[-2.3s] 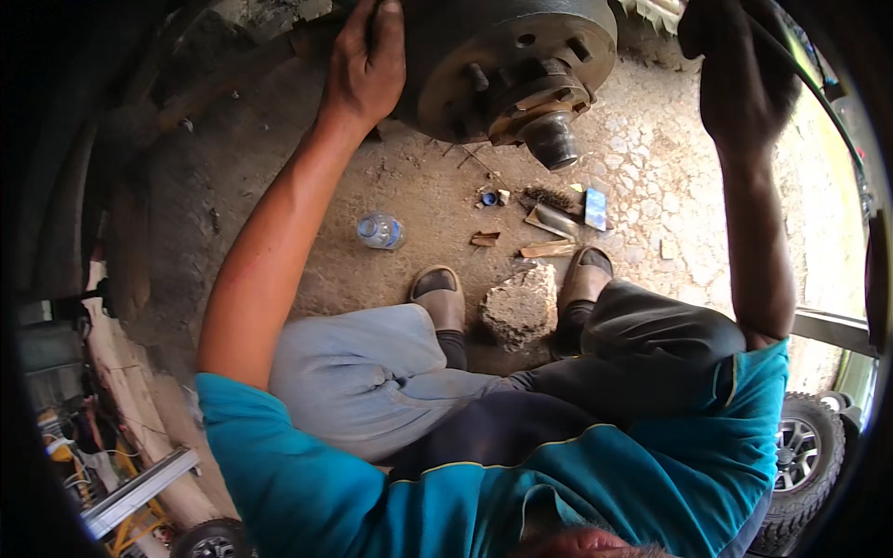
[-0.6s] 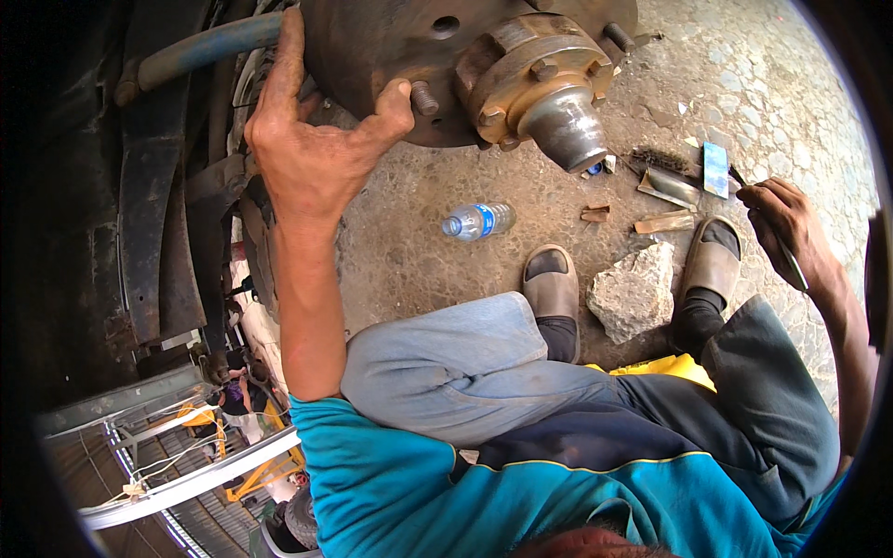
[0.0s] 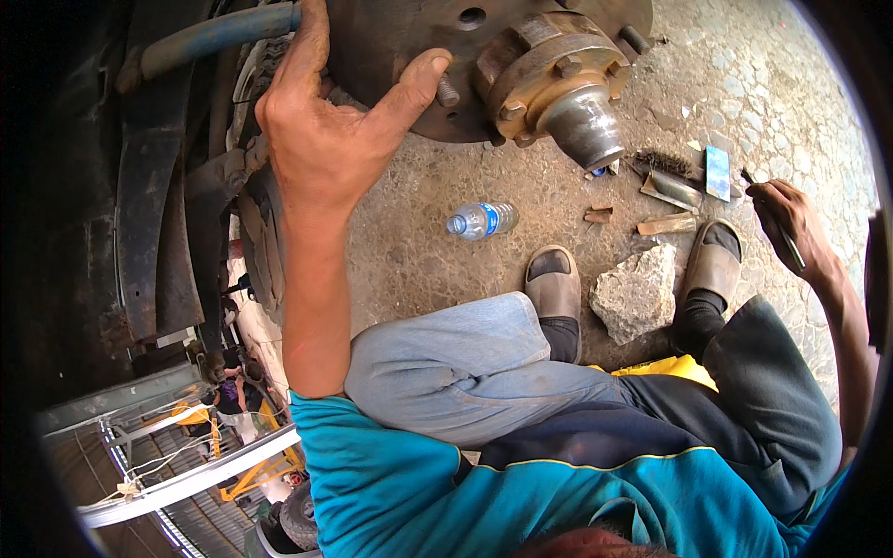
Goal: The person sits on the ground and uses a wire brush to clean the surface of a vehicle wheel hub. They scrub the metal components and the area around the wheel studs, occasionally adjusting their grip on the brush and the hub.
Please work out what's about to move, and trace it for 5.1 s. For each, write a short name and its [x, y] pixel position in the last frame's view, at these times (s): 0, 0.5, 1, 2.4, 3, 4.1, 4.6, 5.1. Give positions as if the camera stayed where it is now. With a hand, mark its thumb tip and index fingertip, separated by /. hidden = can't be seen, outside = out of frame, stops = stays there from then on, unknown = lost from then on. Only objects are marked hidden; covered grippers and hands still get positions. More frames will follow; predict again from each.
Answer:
small metal-handled wire brush: [774, 219] [779, 222] [773, 216] [557, 144] [478, 193] [360, 147] [365, 151] [368, 135]
left hand: [436, 63]/outside [406, 86]/[328, 1] [424, 69]/[320, 4] [432, 150]/[455, 117] [448, 112]/[470, 108] [410, 107]/[398, 102] [411, 101]/[399, 106] [412, 95]/[393, 109]
right hand: [768, 213]/[756, 193] [771, 215]/[761, 197] [759, 204]/[754, 190] [548, 114]/[529, 119] [485, 183]/[499, 164] [585, 123]/[565, 89] outside outside

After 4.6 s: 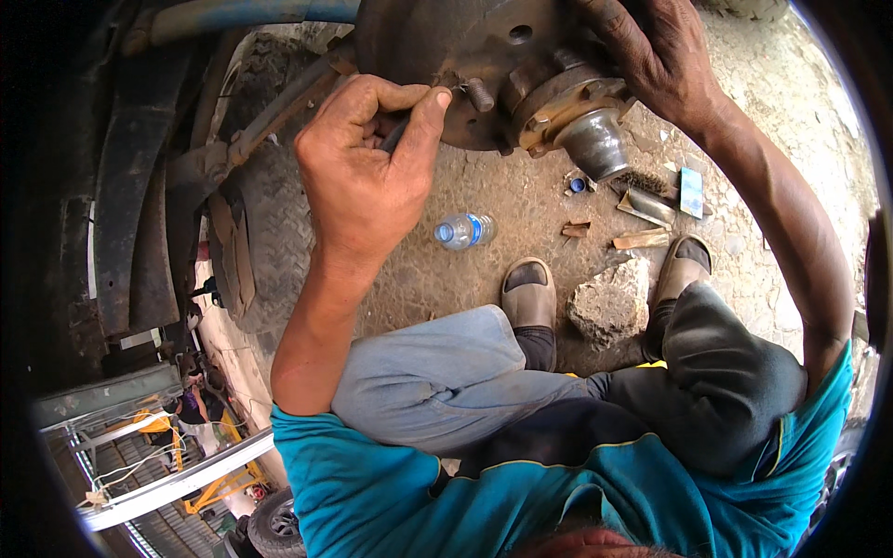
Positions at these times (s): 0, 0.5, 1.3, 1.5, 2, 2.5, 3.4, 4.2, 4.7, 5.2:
small metal-handled wire brush: [388, 144] [394, 128] [394, 157] [396, 162] [380, 140] [388, 145] [394, 132] [399, 147] [398, 148] [386, 134]
left hand: [440, 101]/[427, 104] [443, 96]/[424, 106] [447, 115]/[430, 119] [452, 117]/[435, 121] [442, 105]/[420, 107] [444, 110]/[426, 118] [446, 104]/[436, 102] [456, 109]/[440, 113] [455, 107]/[439, 111] [447, 100]/[426, 105]

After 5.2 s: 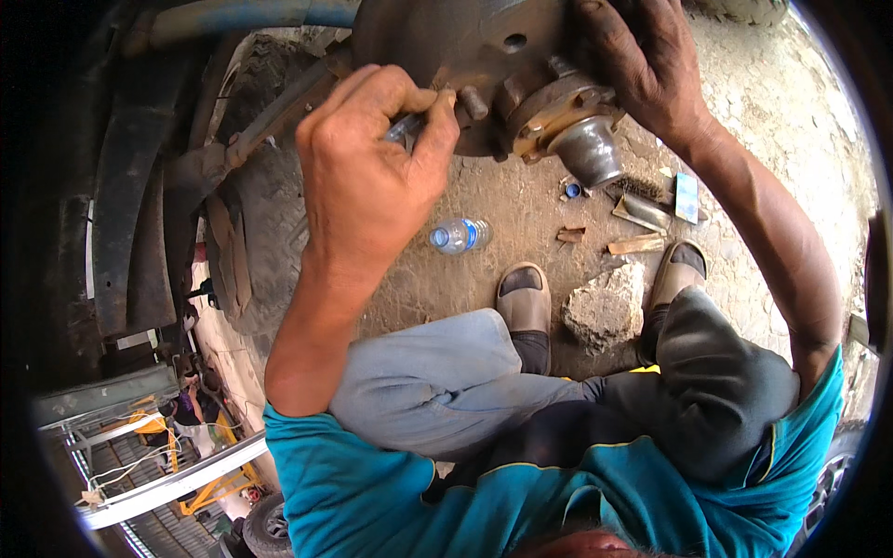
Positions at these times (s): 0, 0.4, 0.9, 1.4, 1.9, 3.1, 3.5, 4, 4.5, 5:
small metal-handled wire brush: [385, 142] [398, 156] [390, 142] [394, 158] [397, 161] [387, 157] [395, 165] [396, 170] [397, 171] [392, 165]
left hand: [446, 110]/[425, 115] [453, 120]/[433, 125] [446, 110]/[423, 117] [454, 124]/[432, 131] [456, 123]/[435, 131] [447, 118]/[425, 129] [455, 123]/[436, 128] [456, 131]/[436, 139] [452, 123]/[434, 128] [453, 115]/[442, 121]

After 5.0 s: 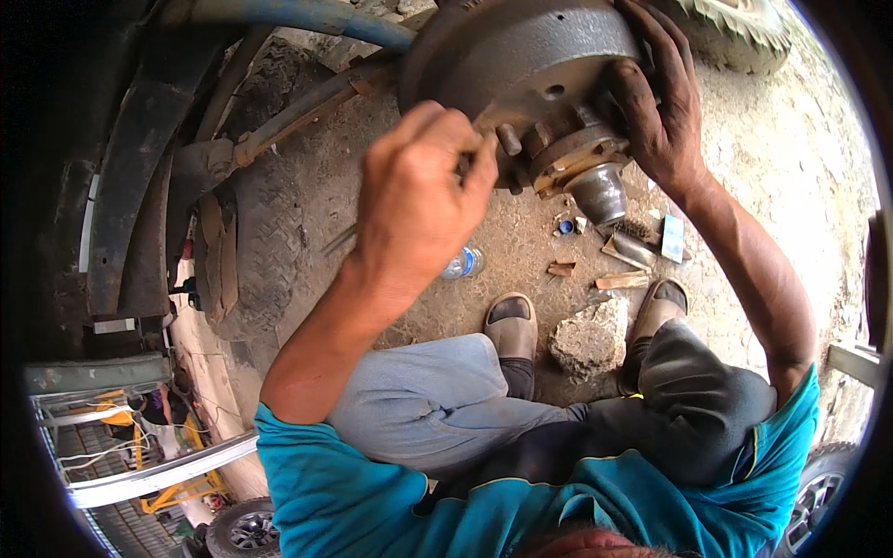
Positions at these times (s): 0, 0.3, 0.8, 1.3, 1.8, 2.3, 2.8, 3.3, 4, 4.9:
small metal-handled wire brush: [423, 186] [420, 186] [403, 175] [413, 181] [416, 185] [431, 199] [436, 200] [419, 178] stops

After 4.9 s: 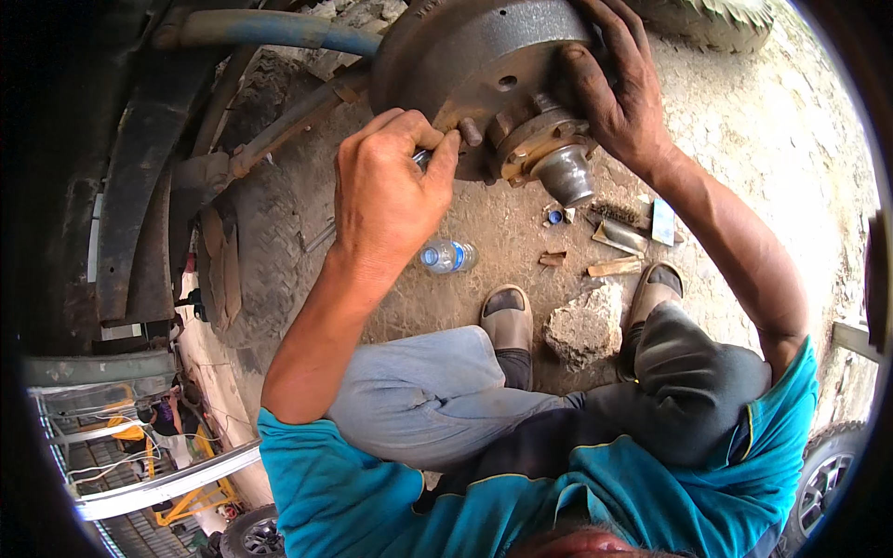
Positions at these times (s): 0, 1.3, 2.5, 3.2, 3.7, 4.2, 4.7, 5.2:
small metal-handled wire brush: [399, 176] [395, 154] [390, 163] [392, 157] [408, 145] [405, 145] [398, 156] [397, 162]
left hand: [450, 142]/[435, 149] [452, 126]/[428, 135] [441, 133]/[427, 130] [446, 130]/[435, 122] [463, 110]/[449, 107] [464, 108]/[447, 109] [461, 109]/[440, 112] [460, 122]/[436, 129]

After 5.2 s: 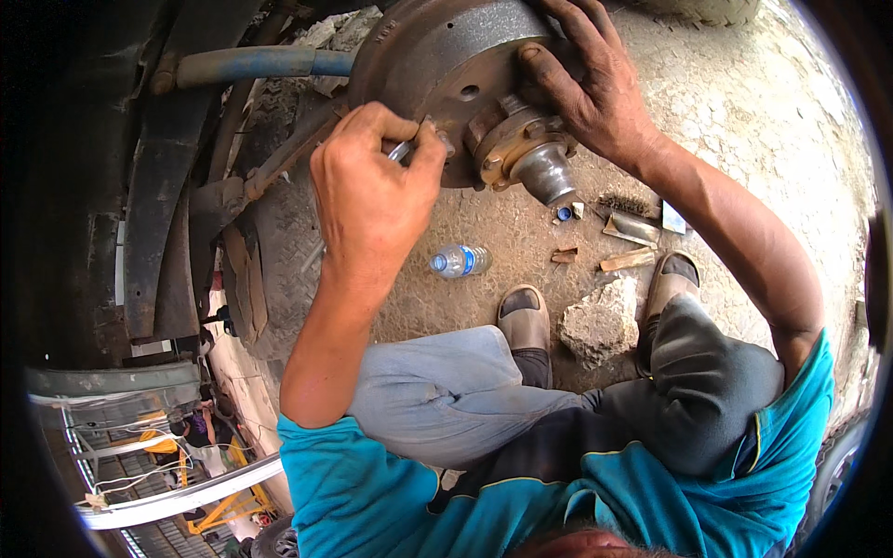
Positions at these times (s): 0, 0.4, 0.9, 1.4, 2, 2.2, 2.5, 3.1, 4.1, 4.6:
small metal-handled wire brush: [380, 173] [399, 157] [404, 156] [387, 165] [408, 160] [399, 164] [405, 159] [406, 162] [383, 153] [376, 161]
left hand: [435, 128]/[413, 137] [452, 110]/[433, 117] [465, 106]/[447, 110] [448, 121]/[429, 125] [469, 114]/[447, 119] [464, 115]/[446, 120] [471, 109]/[453, 116] [467, 116]/[447, 122] [443, 112]/[422, 119] [436, 120]/[416, 122]

